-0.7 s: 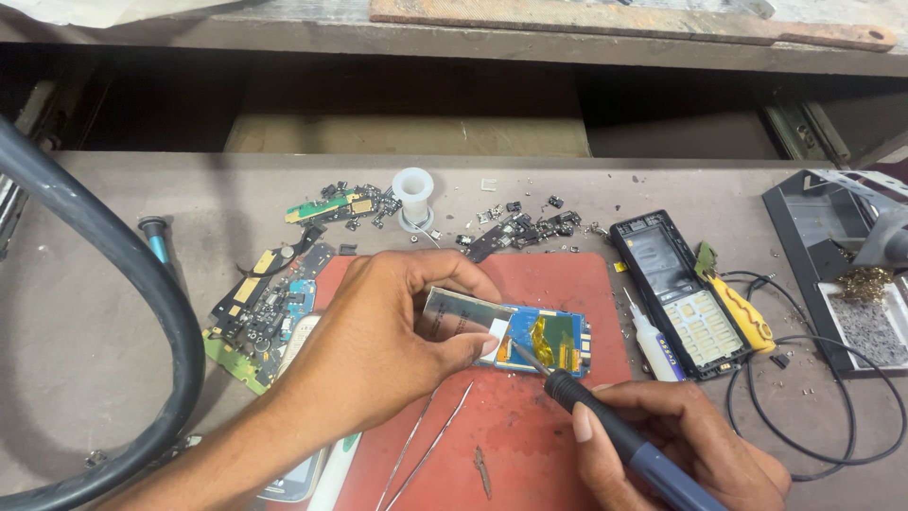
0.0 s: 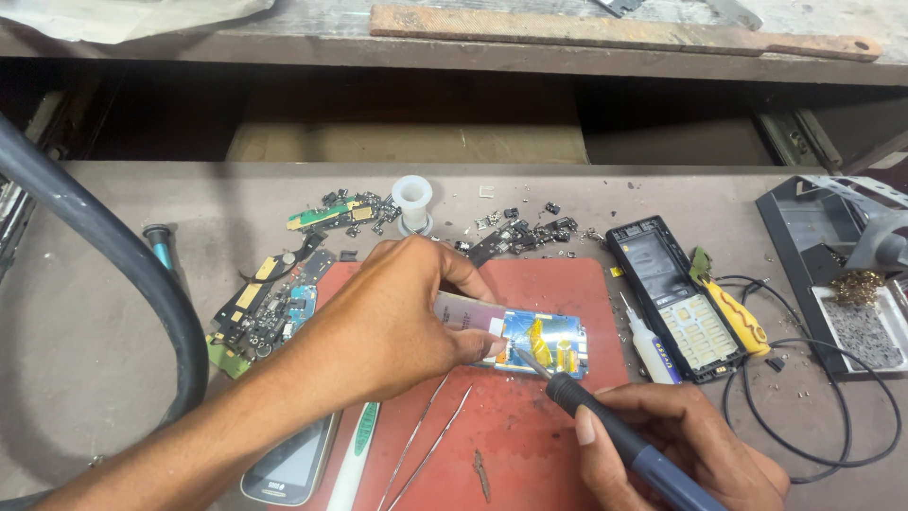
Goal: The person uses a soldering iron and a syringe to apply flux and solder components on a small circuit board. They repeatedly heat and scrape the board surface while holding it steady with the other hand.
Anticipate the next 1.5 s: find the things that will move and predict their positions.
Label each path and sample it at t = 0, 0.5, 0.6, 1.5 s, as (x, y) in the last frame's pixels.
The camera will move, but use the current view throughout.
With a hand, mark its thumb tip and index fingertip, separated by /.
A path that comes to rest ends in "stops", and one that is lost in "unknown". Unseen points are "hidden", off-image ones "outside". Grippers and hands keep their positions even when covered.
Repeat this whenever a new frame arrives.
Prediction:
left hand: (481, 342)/(487, 317) (497, 335)/(502, 326) (497, 335)/(501, 331) (497, 340)/(487, 332)

